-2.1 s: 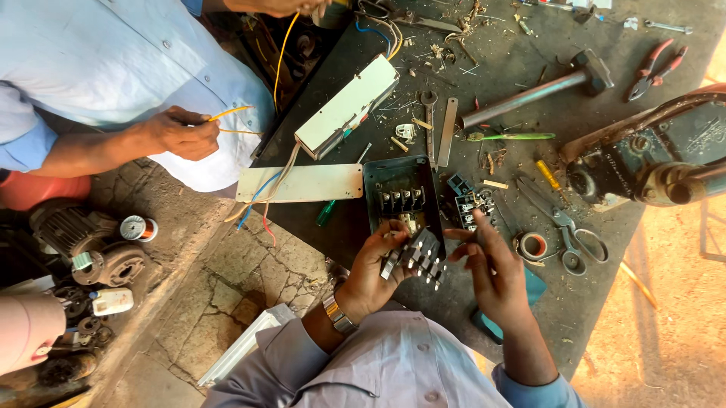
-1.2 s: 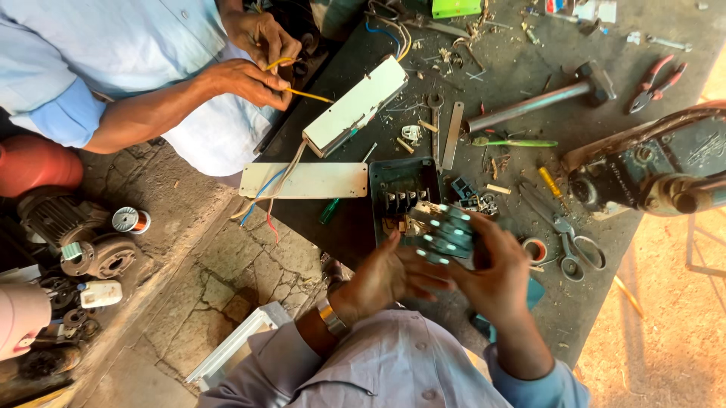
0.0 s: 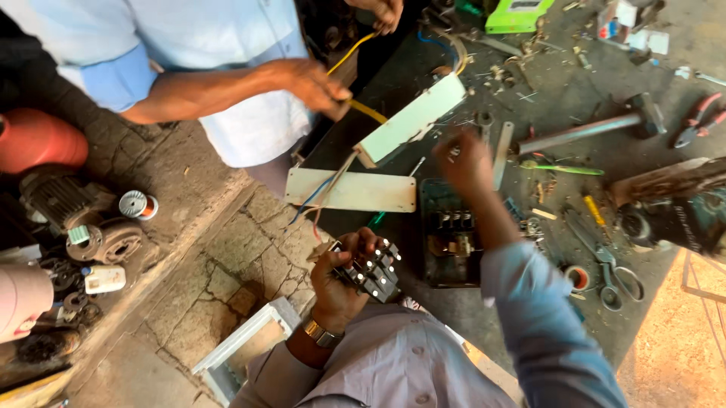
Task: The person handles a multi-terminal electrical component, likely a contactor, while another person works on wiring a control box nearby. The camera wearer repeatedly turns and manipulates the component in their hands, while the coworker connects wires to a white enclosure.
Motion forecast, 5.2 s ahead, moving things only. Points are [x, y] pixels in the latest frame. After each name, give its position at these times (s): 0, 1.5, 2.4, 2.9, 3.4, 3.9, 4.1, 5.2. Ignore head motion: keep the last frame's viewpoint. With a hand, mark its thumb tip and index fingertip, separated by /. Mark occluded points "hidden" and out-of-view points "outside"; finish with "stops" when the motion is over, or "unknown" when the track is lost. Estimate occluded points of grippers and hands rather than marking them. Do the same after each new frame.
black multi-terminal contactor: [370, 270] [359, 253] [378, 260] [347, 267] [344, 270] [348, 265] [350, 246] [357, 206]
white control box with wires: [411, 119] [411, 119] [413, 141] [392, 139] [376, 142] [368, 131] [370, 128] [411, 123]
left hand: [342, 252]/[344, 260] [333, 237]/[335, 250] [354, 238]/[352, 250] [320, 251]/[321, 264] [316, 252]/[317, 263] [321, 246]/[322, 257] [324, 228]/[329, 240] [332, 194]/[349, 188]
right hand: [441, 144]/[451, 127] outside [416, 171]/[404, 159] [406, 138]/[409, 128] [399, 132]/[413, 125] [394, 148]/[401, 128] [392, 141]/[404, 130] [477, 186]/[479, 181]

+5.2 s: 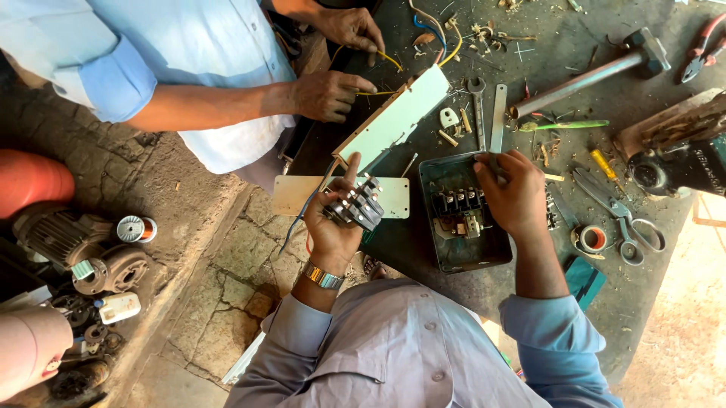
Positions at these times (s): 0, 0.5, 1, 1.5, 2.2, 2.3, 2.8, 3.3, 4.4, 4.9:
black multi-terminal contactor: [356, 203] [325, 170] [310, 166] [310, 164] [308, 161] [308, 162] [308, 162] [310, 162] [438, 211] [478, 214]
dark open switch box with terminals: [464, 212] [464, 212] [464, 212] [435, 185] [444, 143] [449, 138] [456, 126] [453, 125] [475, 117] [475, 117]
left hand: [329, 194]/[346, 186] [300, 159]/[313, 153] [283, 158]/[296, 150] [283, 156]/[293, 151] [283, 154]/[290, 152] [283, 155]/[291, 152] [281, 156]/[292, 155] [283, 156]/[291, 156] [417, 199]/[421, 181] [376, 142]/[365, 132]
right hand: [480, 165]/[482, 159] [512, 169]/[518, 156] [477, 173]/[490, 176] [463, 165]/[465, 166] [462, 114]/[470, 113] [466, 108]/[471, 105] [467, 92]/[469, 86] [462, 89]/[460, 79] [418, 228]/[417, 205] [457, 226]/[459, 209]

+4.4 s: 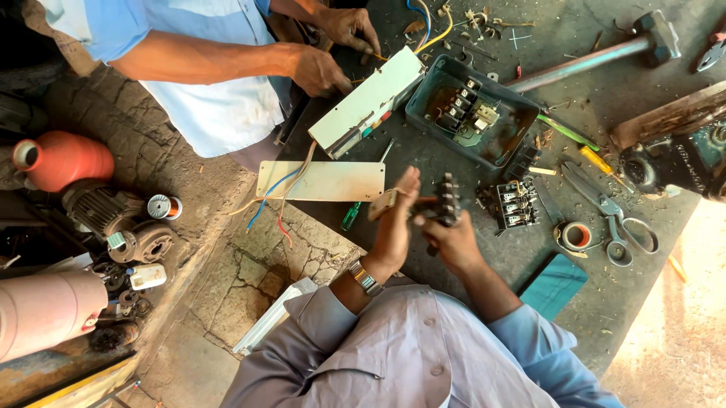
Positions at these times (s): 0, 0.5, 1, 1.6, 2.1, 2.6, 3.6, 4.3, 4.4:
black multi-terminal contactor: [437, 204] [476, 208] [475, 210] [471, 214] [468, 215] [467, 217] [464, 220] [438, 205] [433, 200]
white control box with wires: [366, 102] [368, 96] [366, 88] stops
left hand: [414, 191]/[419, 173] [374, 133]/[362, 123] [368, 111]/[358, 99] [368, 111]/[357, 94] [376, 112]/[359, 100] [369, 110]/[359, 100] [378, 115]/[360, 104] [378, 115]/[362, 98] [378, 115]/[363, 99]
right hand: [416, 220]/[415, 198] [454, 220]/[458, 202] [456, 224]/[458, 207] [448, 227]/[449, 211] [446, 230]/[448, 214] [445, 231]/[448, 215] [442, 234]/[444, 219] [428, 210]/[423, 208] [423, 203]/[422, 205]

